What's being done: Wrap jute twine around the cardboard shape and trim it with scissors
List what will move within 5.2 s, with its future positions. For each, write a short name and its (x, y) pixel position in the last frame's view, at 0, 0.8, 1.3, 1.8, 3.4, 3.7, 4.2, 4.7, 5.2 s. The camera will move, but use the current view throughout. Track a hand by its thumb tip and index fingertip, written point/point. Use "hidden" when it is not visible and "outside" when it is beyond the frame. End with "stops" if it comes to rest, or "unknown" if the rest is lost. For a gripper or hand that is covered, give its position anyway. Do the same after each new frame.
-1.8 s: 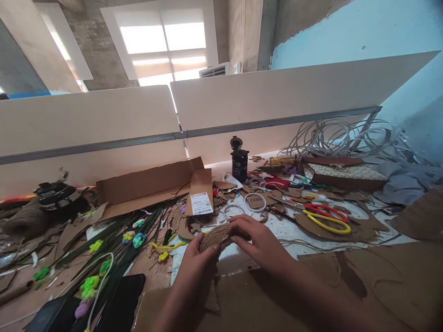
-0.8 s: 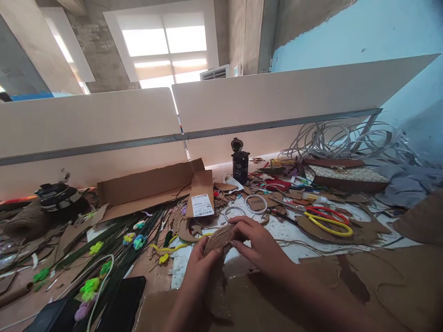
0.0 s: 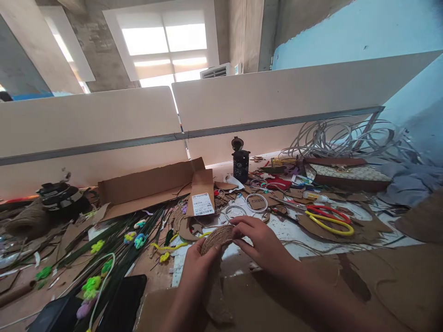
twine-covered cardboard crescent: (213, 243) (216, 245) (217, 246) (214, 241) (223, 243) (225, 256) (227, 265) (245, 279) (237, 286)
left hand: (222, 243)/(221, 240) (228, 245)/(223, 241) (228, 244)/(224, 240) (224, 239)/(217, 238) (233, 245)/(227, 238) (233, 238)/(231, 233) (236, 240)/(233, 234) (211, 283)/(203, 290) (224, 245)/(222, 247)
right hand: (238, 238)/(235, 240) (238, 241)/(241, 242) (234, 242)/(235, 236) (235, 238)/(240, 239) (232, 244)/(233, 240) (237, 236)/(237, 234) (234, 234)/(235, 237) (241, 236)/(244, 238) (235, 243)/(237, 245)

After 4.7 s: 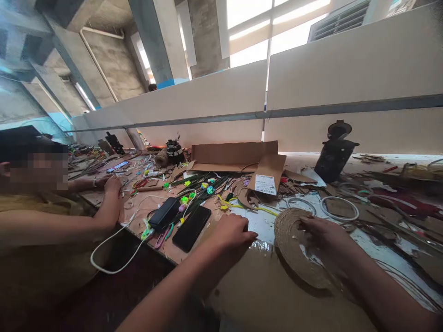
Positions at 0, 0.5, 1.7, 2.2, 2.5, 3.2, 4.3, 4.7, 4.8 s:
twine-covered cardboard crescent: (289, 251) (281, 247) (277, 234) (276, 229) (277, 228) (284, 240) stops
scissors with yellow and red handles: outside outside outside (436, 239) outside outside (351, 261) (345, 257) (344, 256)
loose jute twine strand: (398, 277) (396, 271) (400, 262) (360, 246) (360, 245) (340, 240) (316, 241) (312, 239) (312, 239)
left hand: (257, 234)/(249, 235) (280, 213)/(277, 215) (294, 215)/(292, 216) (291, 209)/(290, 210) (294, 208)/(295, 211) (291, 208)/(295, 208) (294, 209)/(298, 212) stops
right hand: (300, 219)/(302, 223) (292, 218)/(293, 222) (295, 216)/(297, 219) (441, 236)/(428, 228) outside (438, 268)/(427, 240) (354, 276)/(348, 249) (348, 273)/(339, 246) (347, 272)/(339, 245)

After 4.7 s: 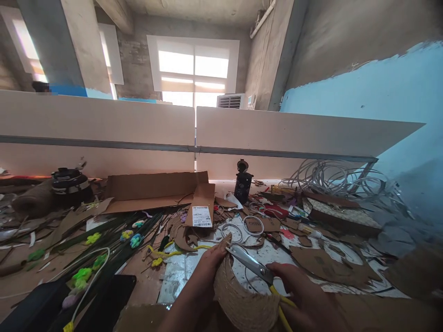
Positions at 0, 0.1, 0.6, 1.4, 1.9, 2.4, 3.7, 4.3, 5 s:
twine-covered cardboard crescent: (230, 295) (231, 295) (230, 291) (232, 295) (233, 296) (233, 299) (227, 293) (228, 279) (227, 268)
scissors with yellow and red handles: (270, 281) (269, 281) (265, 281) (265, 281) (270, 285) (281, 288) (329, 257) stops
left hand: (229, 247)/(236, 247) (230, 247)/(236, 247) (228, 246)/(236, 240) (231, 248)/(234, 249) (234, 249)/(237, 252) (234, 249)/(236, 249) (239, 258)/(240, 254) (235, 255)/(237, 251) (238, 257)/(237, 251)
right hand: (276, 299)/(265, 272) (275, 298)/(265, 271) (272, 296)/(262, 271) (273, 297)/(264, 276) (272, 302)/(264, 277) (275, 298)/(269, 280) (246, 248)/(245, 249) (238, 244)/(240, 250) (240, 247)/(240, 248)

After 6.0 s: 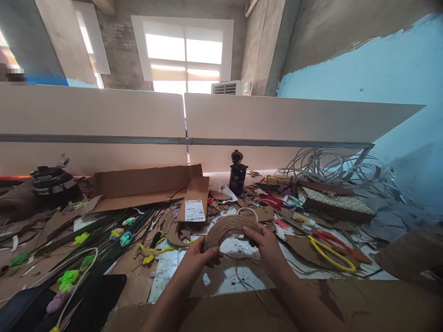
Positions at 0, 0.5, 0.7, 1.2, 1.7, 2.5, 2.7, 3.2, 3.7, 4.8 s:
twine-covered cardboard crescent: (228, 226) (219, 214) (208, 208) (211, 216) (218, 233) (217, 241) (217, 241) (215, 243) (215, 242) (216, 239)
loose jute twine strand: (242, 277) (242, 277) (224, 256) (221, 255) (240, 271) (243, 272) (243, 272) (282, 258) stops
left hand: (221, 248)/(217, 246) (207, 238)/(203, 239) (199, 233)/(194, 234) (201, 234)/(198, 233) (212, 241)/(214, 243) (219, 246)/(220, 244) (219, 246)/(220, 244) (227, 253)/(221, 248) (227, 252)/(220, 246) (220, 250)/(217, 245)
right hand: (242, 227)/(245, 227) (240, 226)/(233, 232) (223, 249)/(223, 249) (228, 255)/(224, 256) (226, 248)/(225, 252) (230, 244)/(229, 250) (229, 245)/(229, 251) (229, 246)/(230, 250) (229, 246)/(229, 250) (229, 243)/(234, 243)

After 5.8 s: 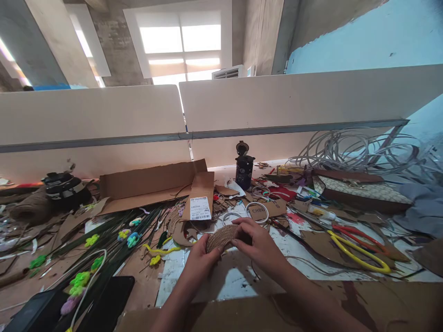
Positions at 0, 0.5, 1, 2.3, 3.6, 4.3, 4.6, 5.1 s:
twine-covered cardboard crescent: (223, 237) (224, 238) (227, 237) (229, 238) (215, 252) (215, 253) (213, 253) (218, 260)
loose jute twine strand: (298, 261) (298, 261) (296, 263) (273, 272) (290, 256) (255, 268) (253, 264) (289, 253)
left hand: (225, 246)/(222, 242) (226, 249)/(223, 245) (226, 245)/(221, 243) (235, 247)/(226, 242) (224, 241)/(220, 235) (225, 242)/(220, 236) (224, 239)/(219, 236) (223, 244)/(222, 236)
right hand: (235, 240)/(239, 243) (238, 241)/(242, 242) (234, 242)/(234, 226) (235, 246)/(229, 228) (236, 242)/(237, 246) (246, 232)/(246, 236) (256, 221)/(256, 225) (236, 243)/(234, 245)

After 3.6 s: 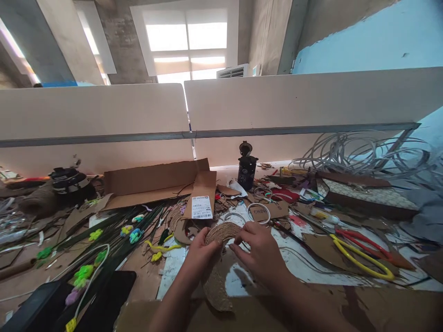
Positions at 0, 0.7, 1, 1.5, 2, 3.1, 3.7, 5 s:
twine-covered cardboard crescent: (216, 251) (216, 252) (214, 252) (219, 259) (218, 262) stops
loose jute twine strand: (291, 258) (255, 269) (253, 264) (291, 255) (292, 255) (255, 276) stops
left hand: (225, 240)/(221, 235) (226, 241)/(221, 236) (225, 239)/(220, 235) (224, 243)/(224, 235) (225, 245)/(224, 237) (234, 253)/(230, 245) (234, 250)/(231, 243) (230, 246)/(227, 239)
right hand: (237, 242)/(237, 246) (247, 232)/(247, 237) (258, 222)/(257, 226) (237, 243)/(235, 245) (239, 242)/(236, 245) (235, 252)/(229, 235) (232, 250)/(229, 233) (233, 249)/(230, 230)

